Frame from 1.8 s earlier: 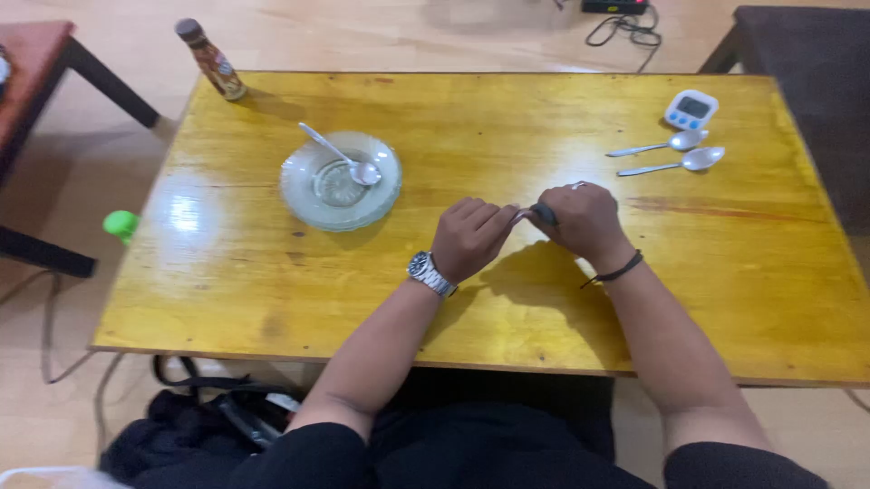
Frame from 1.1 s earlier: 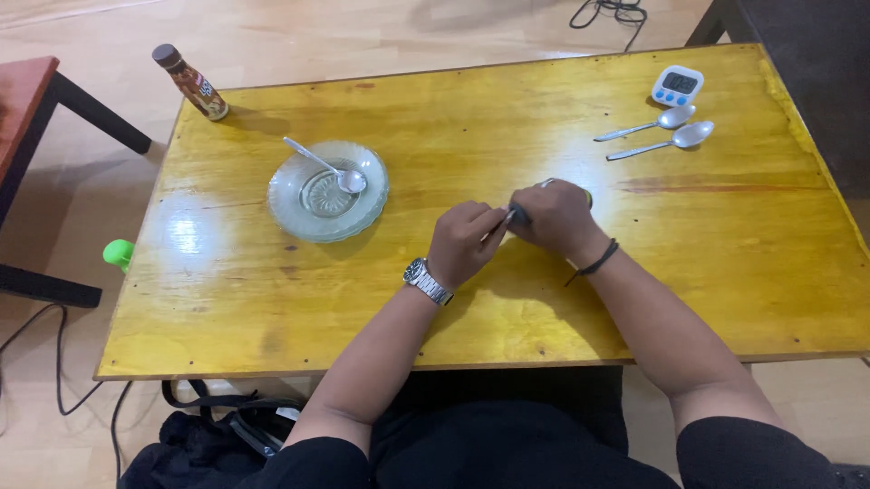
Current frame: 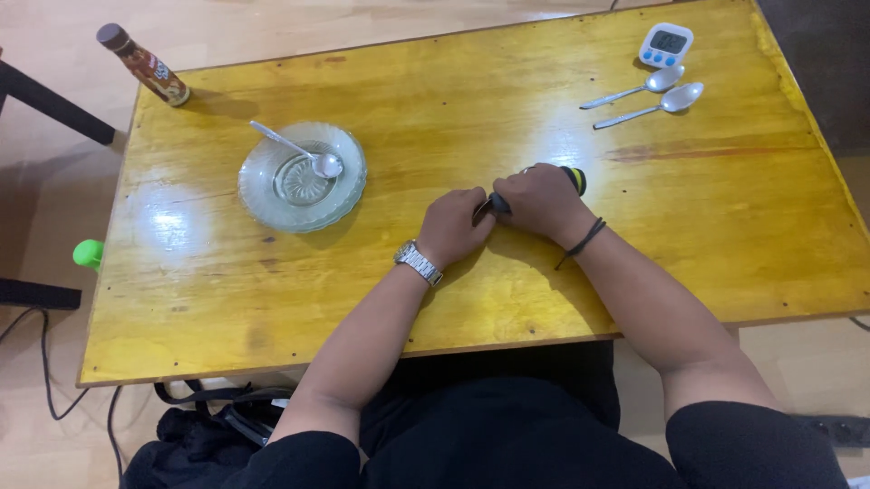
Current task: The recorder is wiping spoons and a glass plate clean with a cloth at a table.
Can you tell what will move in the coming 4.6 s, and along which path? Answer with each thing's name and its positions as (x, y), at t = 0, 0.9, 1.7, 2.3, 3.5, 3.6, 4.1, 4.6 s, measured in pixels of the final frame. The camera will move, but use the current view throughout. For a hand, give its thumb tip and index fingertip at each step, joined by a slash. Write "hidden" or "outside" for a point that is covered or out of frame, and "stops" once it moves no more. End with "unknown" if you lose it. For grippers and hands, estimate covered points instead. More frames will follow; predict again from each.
dark grey cloth: (502, 204) (536, 179) (503, 213) (549, 179) (513, 197) (502, 205) (517, 191) (512, 197)
metal spoon: (484, 208) (504, 177) (486, 213) (518, 188) (496, 199) (486, 204) (495, 194) (489, 199)
left hand: (489, 216)/(478, 213) (469, 185)/(480, 177) (482, 212)/(486, 208) (488, 198)/(484, 199) (485, 199)/(486, 198) (487, 203)/(488, 201) (487, 197)/(482, 185) (485, 204)/(479, 172)
right hand: (494, 207)/(511, 197) (523, 184)/(547, 177) (501, 220)/(517, 207) (544, 195)/(567, 182) (508, 197)/(518, 185) (500, 202)/(510, 192) (507, 193)/(522, 181) (502, 203)/(519, 189)

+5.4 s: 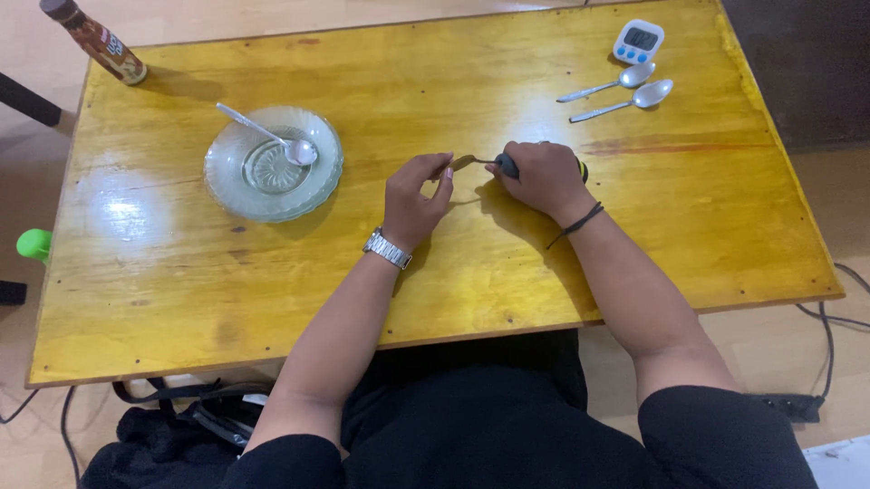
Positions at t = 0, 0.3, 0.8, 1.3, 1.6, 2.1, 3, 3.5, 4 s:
dark grey cloth: (508, 166) (508, 167) (516, 161) (501, 174) (501, 175) (497, 173) (482, 191) (488, 193) (502, 191)
metal spoon: (477, 160) (478, 163) (486, 155) (485, 165) (485, 169) (483, 168) (462, 190) (456, 191) (447, 176)
left hand: (449, 170)/(452, 155) (447, 167)/(456, 160) (444, 167)/(449, 160) (460, 172)/(467, 170) (465, 179)/(468, 178) (468, 183)/(467, 175) (469, 193)/(469, 175) (467, 187)/(470, 187) (460, 177)/(459, 174)
right hand: (498, 167)/(515, 165) (496, 165)/(514, 166) (502, 161)/(523, 162) (488, 174)/(506, 173) (491, 175)/(507, 171) (494, 172)/(504, 171) (476, 193)/(486, 178) (471, 214)/(478, 165) (772, 105)/(694, 131)

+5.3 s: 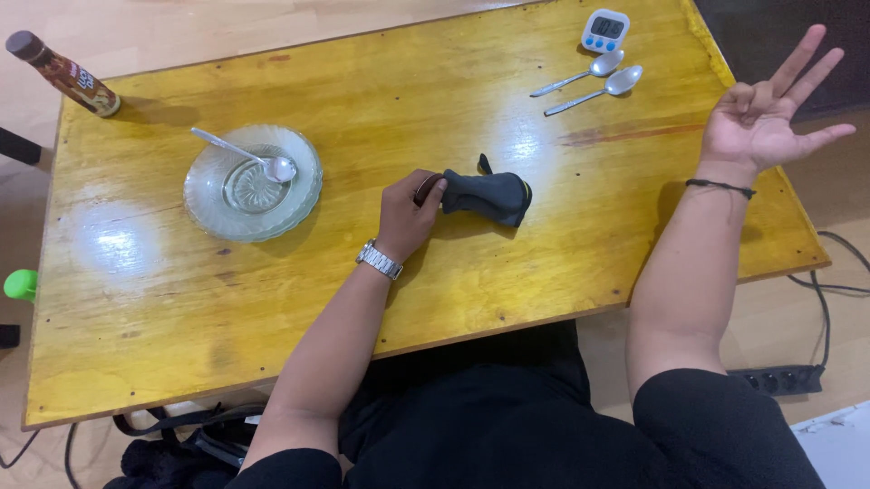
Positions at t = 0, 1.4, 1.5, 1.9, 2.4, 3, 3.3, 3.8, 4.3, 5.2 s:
dark grey cloth: (487, 194) (472, 202) (475, 203) (476, 209) (477, 207) (470, 216) (469, 214) (474, 214) (472, 213) (559, 129)
metal spoon: (431, 185) (418, 174) (416, 174) (429, 176) (409, 173) (423, 176) (425, 183) (384, 169) (351, 162) (605, 85)
left hand: (443, 185)/(443, 182) (392, 158)/(406, 160) (386, 157)/(402, 156) (431, 169)/(438, 173) (373, 156)/(385, 161) (431, 174)/(435, 180) (426, 173)/(428, 178) (352, 141)/(353, 149) (345, 147)/(371, 157) (330, 171)/(291, 156)
right hand: (859, 134)/(844, 48) (455, 185)/(455, 191) (458, 184)/(459, 195) (455, 189)/(459, 197) (456, 188)/(461, 196) (445, 192)/(452, 201) (442, 195)/(451, 201) (448, 195)/(458, 205) (449, 195)/(450, 198) (589, 87)/(575, 86)

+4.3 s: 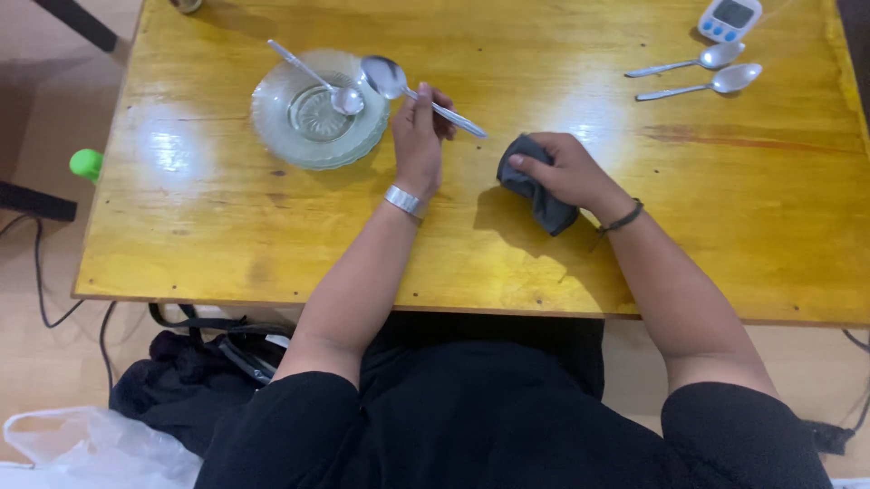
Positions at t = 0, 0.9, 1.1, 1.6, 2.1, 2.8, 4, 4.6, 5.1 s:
dark grey cloth: (534, 186) (648, 116) (657, 115) (656, 119) (611, 136) (609, 137) (599, 114) (540, 145) (567, 118)
metal spoon: (428, 103) (724, 74) stops
metal spoon: (317, 77) (317, 77) (317, 77) (317, 77) (326, 76) (314, 71) (460, 111) (503, 184) (531, 156)
left hand: (421, 87)/(444, 104) (396, 111)/(360, 88) (389, 120)/(359, 109) (391, 119)/(360, 112) (391, 118)/(362, 101) (343, 100)/(347, 82) (459, 124)/(469, 114) (509, 152)/(506, 164) (522, 169)/(532, 165)
right hand: (515, 162)/(515, 166) (698, 75)/(682, 71) (713, 79)/(696, 77) (734, 77)/(666, 76) (633, 101)/(622, 105) (639, 96)/(620, 91) (632, 81)/(582, 77) (555, 158)/(529, 163) (562, 106)/(562, 105)

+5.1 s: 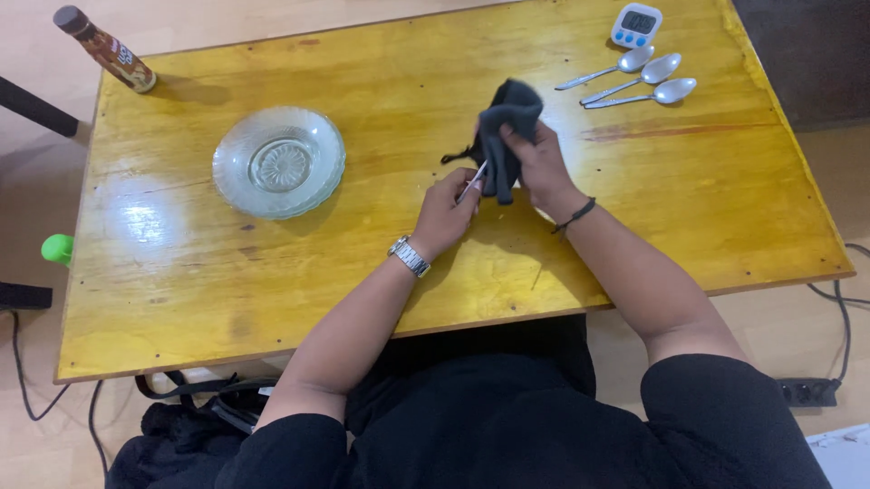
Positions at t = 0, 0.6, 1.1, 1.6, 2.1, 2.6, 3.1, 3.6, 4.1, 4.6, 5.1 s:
dark grey cloth: (504, 136) (498, 142) (526, 123) (519, 127) (484, 159) (482, 160) (540, 114) (520, 124) (532, 119) (562, 101) (517, 128)
metal spoon: (478, 174) (475, 172) (492, 156) (486, 159) (485, 151) (484, 149) (501, 155) (486, 166) (486, 164) (513, 147) (480, 164)
left hand: (476, 187)/(484, 182) (469, 179)/(478, 181) (469, 174)/(479, 184) (465, 177)/(469, 188) (458, 179)/(467, 188) (459, 182)/(465, 187) (479, 183)/(481, 194) (474, 178)/(480, 188) (475, 184)/(482, 188) (477, 182)/(480, 189) (469, 179)/(470, 186)
right hand: (497, 126)/(498, 125) (487, 131)/(483, 132) (512, 110)/(517, 116) (501, 125)/(506, 129) (462, 164)/(469, 163) (464, 167)/(468, 169) (523, 109)/(531, 99) (520, 116)/(525, 111) (532, 106)/(537, 97) (563, 92)/(569, 80) (512, 126)/(515, 117)

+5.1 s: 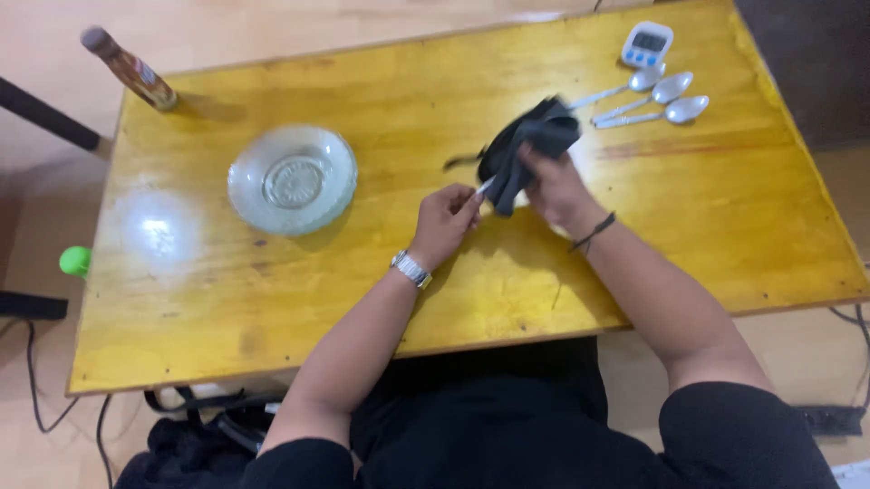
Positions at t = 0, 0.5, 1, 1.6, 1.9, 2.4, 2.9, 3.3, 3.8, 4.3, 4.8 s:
dark grey cloth: (526, 148) (557, 132) (531, 155) (512, 162) (515, 164) (561, 129) (519, 161) (546, 138) (552, 134) (530, 149) (543, 138)
metal spoon: (489, 183) (510, 172) (499, 182) (484, 197) (486, 199) (518, 173) (489, 192) (500, 163) (508, 163) (497, 173) (502, 180)
left hand: (479, 199)/(480, 206) (482, 196)/(478, 208) (475, 195)/(480, 206) (477, 195)/(485, 210) (478, 193)/(487, 203) (487, 206)/(491, 212) (486, 201)/(489, 202) (475, 186)/(474, 184) (479, 198)/(479, 186) (460, 213)/(491, 180) (487, 208)/(482, 203)
right hand: (521, 147)/(525, 138) (550, 119)/(557, 116) (515, 158)/(527, 167) (495, 164)/(499, 171) (495, 164)/(504, 170) (543, 125)/(556, 137) (502, 157)/(510, 163) (529, 136)/(538, 127) (542, 129)/(553, 119) (525, 138)/(528, 136) (543, 131)/(548, 126)

